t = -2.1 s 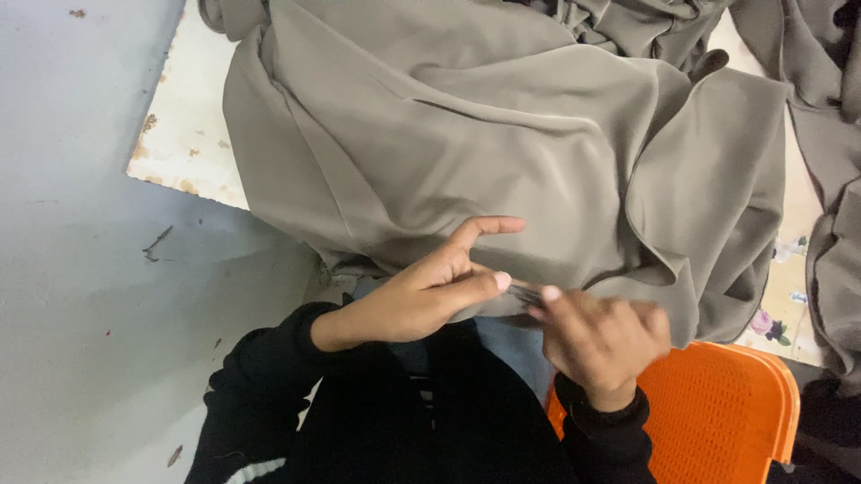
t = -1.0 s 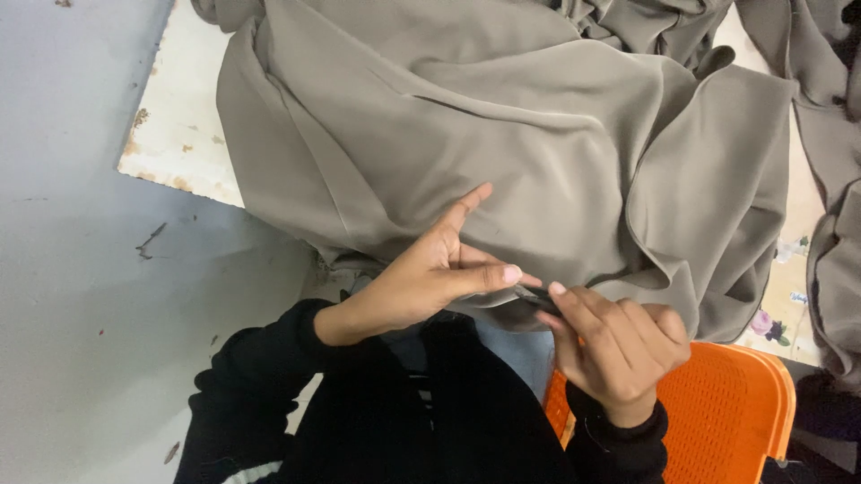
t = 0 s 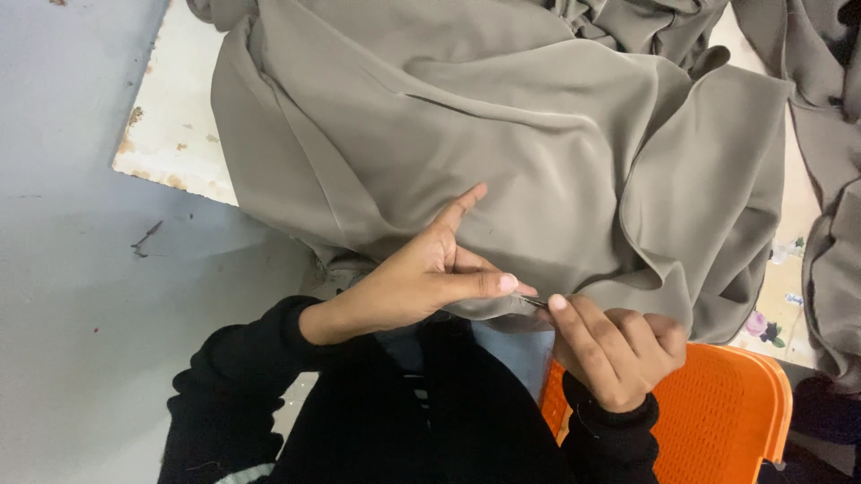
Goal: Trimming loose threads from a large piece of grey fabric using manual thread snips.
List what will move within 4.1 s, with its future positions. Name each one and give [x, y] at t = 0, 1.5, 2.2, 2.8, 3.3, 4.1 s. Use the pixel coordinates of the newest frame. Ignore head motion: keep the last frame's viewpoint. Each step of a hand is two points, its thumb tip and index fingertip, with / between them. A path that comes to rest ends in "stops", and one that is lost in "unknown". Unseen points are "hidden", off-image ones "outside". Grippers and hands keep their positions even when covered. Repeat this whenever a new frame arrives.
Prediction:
teal and black thread snips: [543, 304] [535, 302] [528, 302] [621, 303] [592, 293] [554, 290]
left hand: [512, 288]/[531, 271] [506, 286]/[464, 184] [508, 286]/[459, 180] [485, 296]/[480, 295] [493, 249]/[441, 255] [484, 261]/[476, 257]
right hand: [554, 298]/[558, 297] [543, 305]/[549, 297] [546, 296]/[546, 300] [579, 281]/[587, 284] [549, 269]/[566, 254] [558, 291]/[571, 277]

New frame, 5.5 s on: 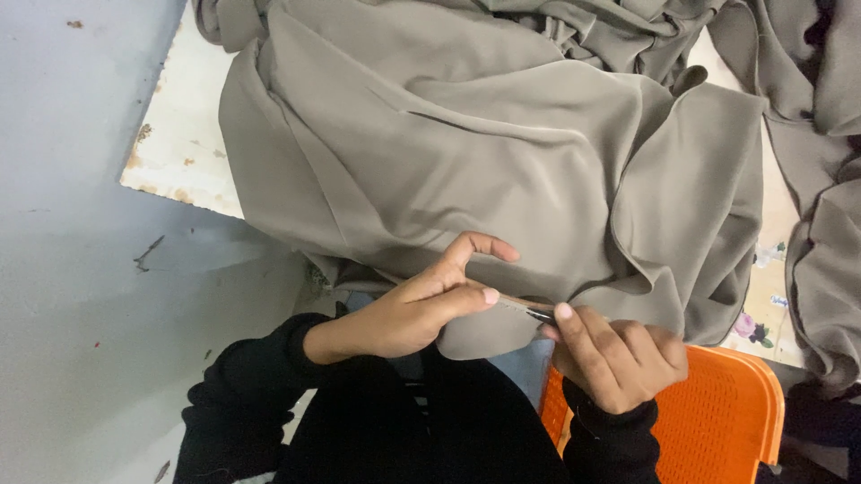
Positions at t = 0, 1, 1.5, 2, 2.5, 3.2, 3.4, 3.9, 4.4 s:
teal and black thread snips: [546, 319] [601, 313] [557, 320] [553, 320] [562, 327] [540, 320] stops
left hand: [493, 294]/[518, 265] [497, 284]/[512, 231] [502, 299]/[521, 235] [500, 300]/[519, 233] [501, 301]/[520, 232] [499, 307]/[523, 238] stops
right hand: [554, 322]/[563, 305] [563, 334]/[608, 291] [543, 318]/[563, 300] [547, 318]/[565, 301] [543, 322]/[566, 303] [538, 321]/[553, 304] stops

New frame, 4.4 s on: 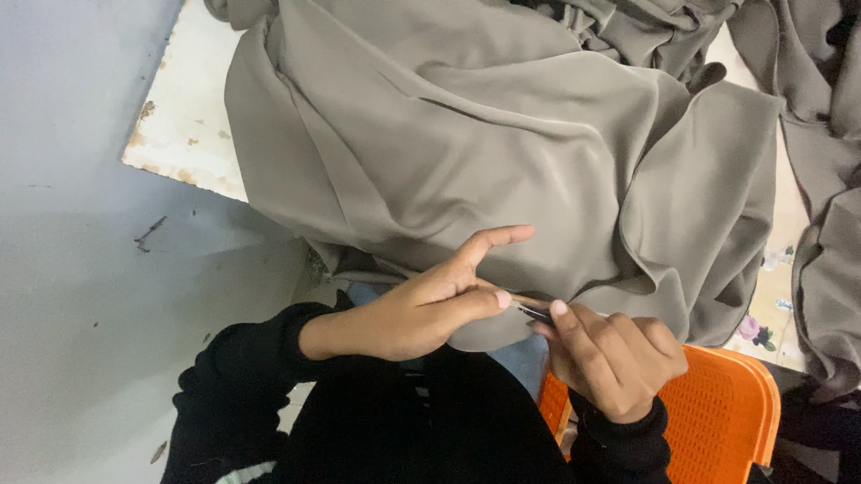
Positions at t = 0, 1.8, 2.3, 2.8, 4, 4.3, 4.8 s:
grey fabric garment: [500, 179] [498, 195] [543, 202] outside [465, 52] [464, 76] [457, 69]
teal and black thread snips: [541, 316] [586, 315] hidden hidden [794, 204] [706, 237] [685, 242]
left hand: [502, 298]/[536, 233] [522, 332]/[515, 214] [534, 329]/[549, 286] outside/[501, 12] [637, 216]/[638, 173] [576, 212]/[534, 199] [566, 189]/[573, 150]

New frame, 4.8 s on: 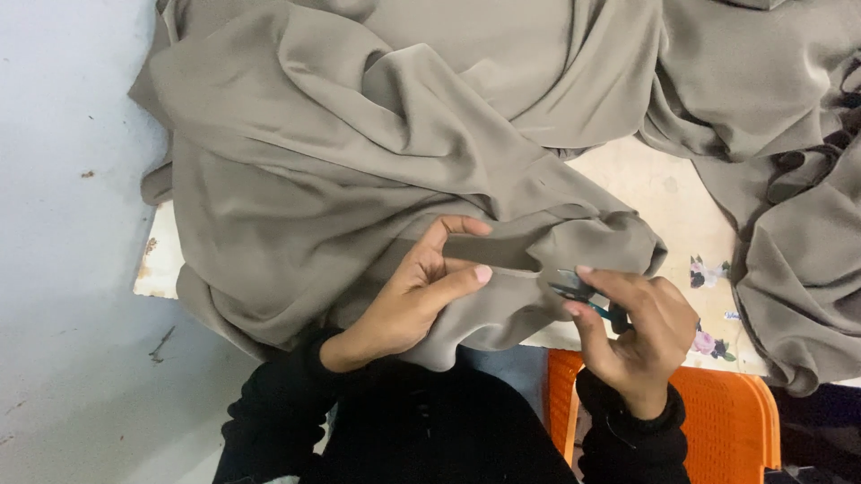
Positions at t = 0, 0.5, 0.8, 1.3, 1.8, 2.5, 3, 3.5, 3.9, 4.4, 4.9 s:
teal and black thread snips: [587, 297] [594, 281] [688, 276] [626, 276] [554, 295] [535, 294] [565, 309] [551, 302] [524, 292] [517, 291] [510, 293]
left hand: [484, 271]/[487, 236] [483, 260]/[483, 223] [466, 275]/[470, 268] [470, 252]/[415, 264] [483, 268]/[450, 271] [481, 272]/[449, 268] [484, 285]/[462, 277] [476, 271]/[476, 236] [483, 284]/[491, 239] [480, 285]/[489, 233] [470, 284]/[484, 235]
right hand: [566, 299]/[587, 276] [564, 280]/[567, 267] [645, 268]/[652, 265] [594, 263]/[599, 253] [535, 292]/[550, 267] [538, 299]/[549, 282] [525, 314]/[540, 279] [533, 302]/[551, 280] [524, 295]/[535, 276] [522, 296]/[532, 281] [521, 286]/[525, 284]

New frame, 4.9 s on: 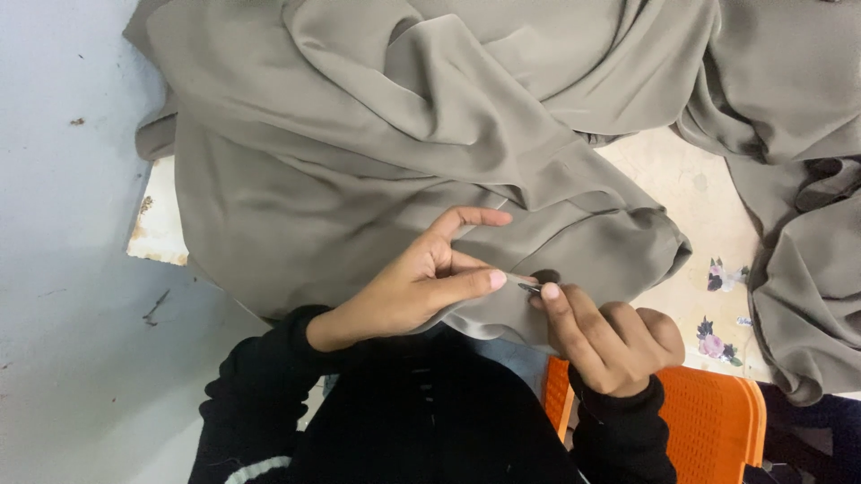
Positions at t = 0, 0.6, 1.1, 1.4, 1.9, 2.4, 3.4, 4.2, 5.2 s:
grey fabric garment: [397, 168] [409, 177] [405, 185] [429, 204] [431, 180] [419, 191] [365, 173] [449, 173] [434, 180]
teal and black thread snips: [535, 289] [655, 271] [708, 263] [706, 266] [635, 229] [731, 131] [474, 230] [554, 264] [583, 259]
left hand: [498, 279]/[513, 225] [412, 262]/[425, 246] [276, 222]/[292, 233] [317, 105]/[315, 105] [473, 210]/[471, 211] [318, 316]/[322, 318] [297, 198]/[308, 206] [523, 241]/[466, 240] [444, 235]/[445, 212]
right hand: [546, 282]/[554, 282] [595, 245]/[606, 255] [655, 238]/[655, 228] [659, 240]/[655, 240] [587, 197]/[623, 153] [660, 99]/[676, 110] [430, 225]/[433, 221] [522, 255]/[547, 238] [555, 250]/[577, 228]

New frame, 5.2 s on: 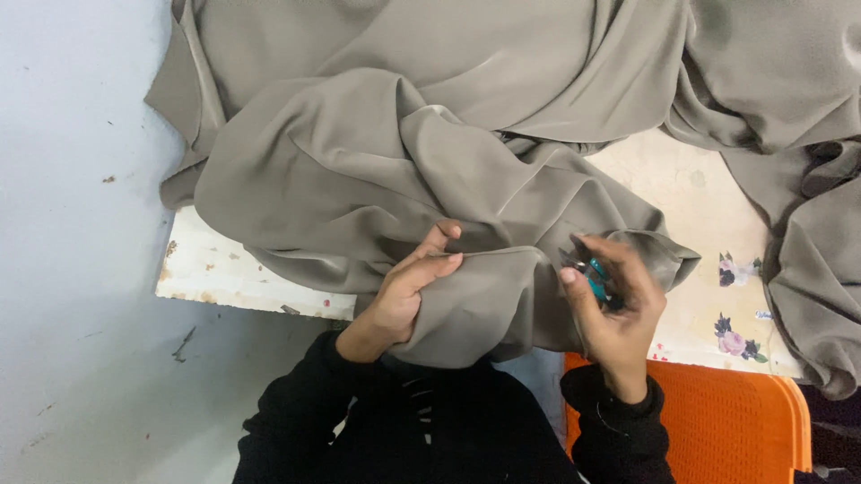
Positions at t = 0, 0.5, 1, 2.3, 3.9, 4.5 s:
grey fabric garment: [437, 208] [442, 211] [439, 212] [432, 227] [507, 237] [495, 236]
teal and black thread snips: [591, 273] [576, 284] [566, 344] [649, 235] hidden [727, 247]
left hand: [451, 260]/[451, 238] [452, 272]/[452, 244] [416, 304]/[427, 295] [350, 241]/[357, 242] [433, 294]/[427, 261] [440, 273]/[425, 267]
right hand: [561, 267]/[581, 242] [543, 274]/[551, 262] [589, 303]/[573, 306] [602, 232]/[612, 247] [724, 215]/[750, 217] [687, 231]/[699, 233]

